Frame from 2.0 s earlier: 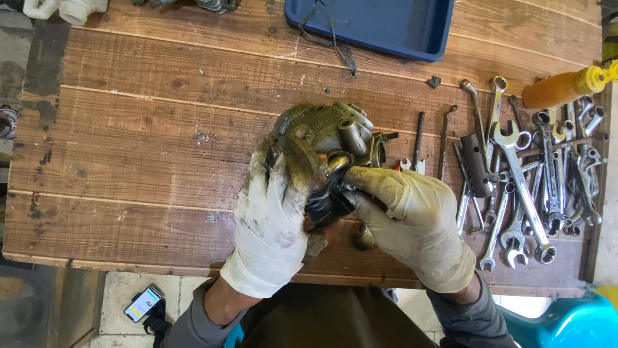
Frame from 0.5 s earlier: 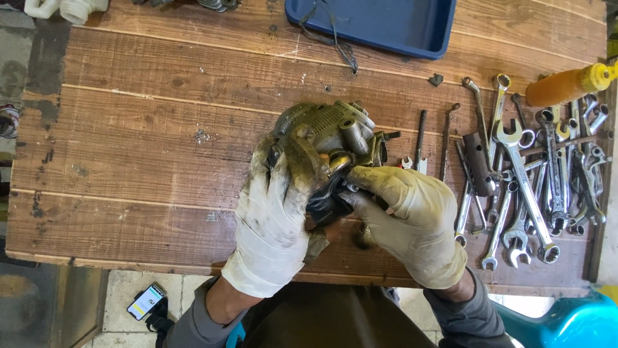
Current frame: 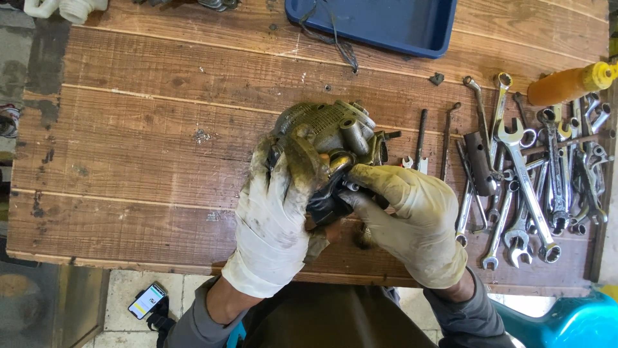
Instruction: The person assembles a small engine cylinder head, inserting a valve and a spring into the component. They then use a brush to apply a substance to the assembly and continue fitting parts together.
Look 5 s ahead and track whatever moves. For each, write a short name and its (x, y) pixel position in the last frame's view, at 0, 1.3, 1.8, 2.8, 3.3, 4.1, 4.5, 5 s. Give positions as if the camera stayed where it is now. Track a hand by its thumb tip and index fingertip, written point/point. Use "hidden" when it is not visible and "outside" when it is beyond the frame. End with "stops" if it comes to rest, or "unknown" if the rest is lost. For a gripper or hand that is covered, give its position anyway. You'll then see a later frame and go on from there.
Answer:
left hand: (349, 227)/(305, 157) (349, 215)/(304, 154) (352, 221)/(305, 156) (345, 226)/(300, 150) (347, 220)/(295, 147) (347, 219)/(290, 138) (347, 221)/(292, 143) (343, 222)/(295, 146)
right hand: (348, 190)/(355, 174) (353, 187)/(355, 176) (353, 188)/(352, 174) (351, 181)/(349, 173) (343, 186)/(345, 167) stops

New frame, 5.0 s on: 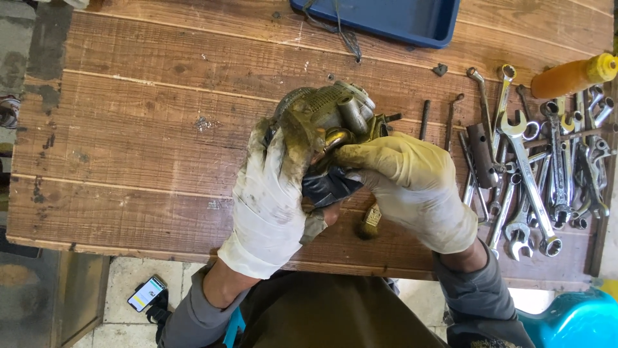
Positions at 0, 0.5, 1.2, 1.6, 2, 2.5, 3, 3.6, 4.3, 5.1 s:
metal engine cylinder head: (323, 141) (323, 141) (325, 140) (327, 142) (325, 142) (325, 139) (324, 137) (326, 140) (326, 139) (343, 145)
left hand: (346, 211)/(299, 131) (348, 212)/(297, 133) (350, 210)/(298, 132) (347, 213)/(301, 137) (344, 218)/(300, 134) (346, 211)/(292, 129) (348, 208)/(292, 127) (349, 207)/(294, 127) (348, 210)/(295, 129) (335, 219)/(305, 140)
right hand: (343, 170)/(346, 151) (348, 167)/(344, 152) (349, 169)/(340, 154) (346, 170)/(340, 156) (344, 161)/(343, 158) (363, 163)/(361, 142) (347, 164)/(339, 150) (346, 162)/(345, 156) (348, 155)/(338, 157) (405, 187)/(421, 129)

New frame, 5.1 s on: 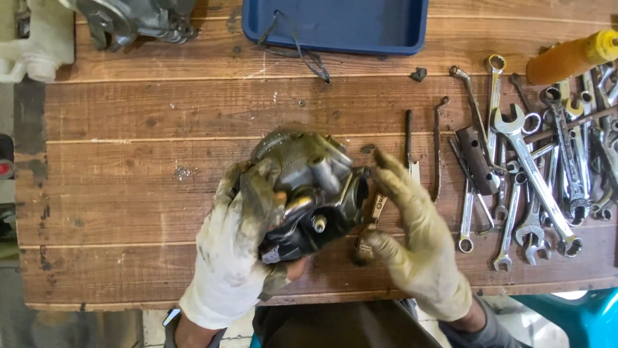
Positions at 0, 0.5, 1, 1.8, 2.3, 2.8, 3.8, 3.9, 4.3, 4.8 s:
metal engine cylinder head: (304, 193) (314, 192) (318, 182) (309, 187) (306, 186) stops
spark plug: (319, 223) (323, 237) (320, 226) hidden hidden hidden hidden hidden hidden hidden
left hand: (307, 272)/(261, 198) (310, 269)/(283, 205) (336, 240)/(259, 179) (321, 266)/(265, 232) unknown
right hand: (370, 237)/(382, 169) (357, 245)/(377, 192) (351, 244)/(376, 196) (349, 250)/(376, 200) (349, 253)/(371, 196) (352, 249)/(370, 197) (349, 249)/(366, 206) (351, 249)/(367, 207) (352, 248)/(366, 207) (348, 249)/(360, 204)

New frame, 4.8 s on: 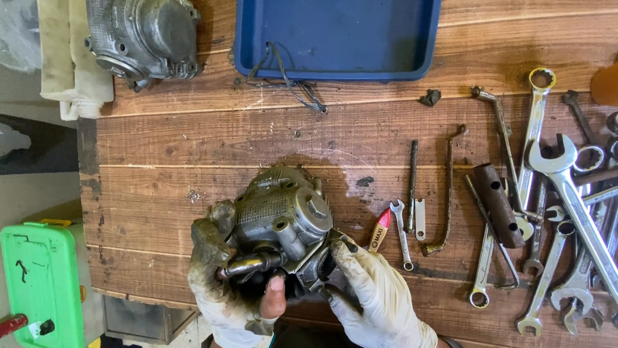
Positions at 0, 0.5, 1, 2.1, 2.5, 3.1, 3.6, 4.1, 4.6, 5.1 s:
metal engine cylinder head: (280, 228) (280, 226) (280, 227) (279, 221) (280, 217) (278, 220) (272, 229) (268, 226) (259, 235) (281, 263)
left hand: (278, 280)/(213, 237) (278, 273)/(233, 234) (277, 273)/(220, 220) (245, 271)/(209, 217) (278, 263)/(265, 239) (272, 256)/(253, 234) (250, 285)/(221, 232) (194, 268)/(180, 206) (223, 281)/(215, 228) (269, 297)/(242, 260)
right hand: (333, 288)/(341, 249) (333, 287)/(340, 247) (329, 286)/(342, 249) (327, 278)/(339, 242) (328, 276)/(339, 240) (328, 275)/(342, 240) (330, 272)/(345, 238) (340, 267)/(352, 232) (339, 315)/(366, 247) (305, 347)/(338, 264)

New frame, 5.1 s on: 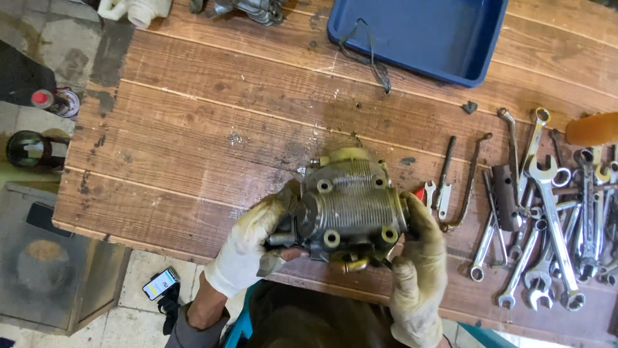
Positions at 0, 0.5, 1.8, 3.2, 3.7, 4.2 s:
metal engine cylinder head: (348, 208) (340, 203) (325, 188) (324, 191) stops
blue plastic tray: (418, 31) (418, 31) (418, 31) (418, 31) (430, 2) (468, 24)
left hand: (304, 251)/(288, 208) (308, 249)/(282, 211) (314, 245)/(272, 208) (256, 222)/(270, 206) unknown
right hand: (402, 265)/(420, 206) (382, 228)/(404, 186) (451, 234)/(461, 201) (417, 192)/(438, 156) (413, 72)/(410, 59) (459, 90)/(449, 75)

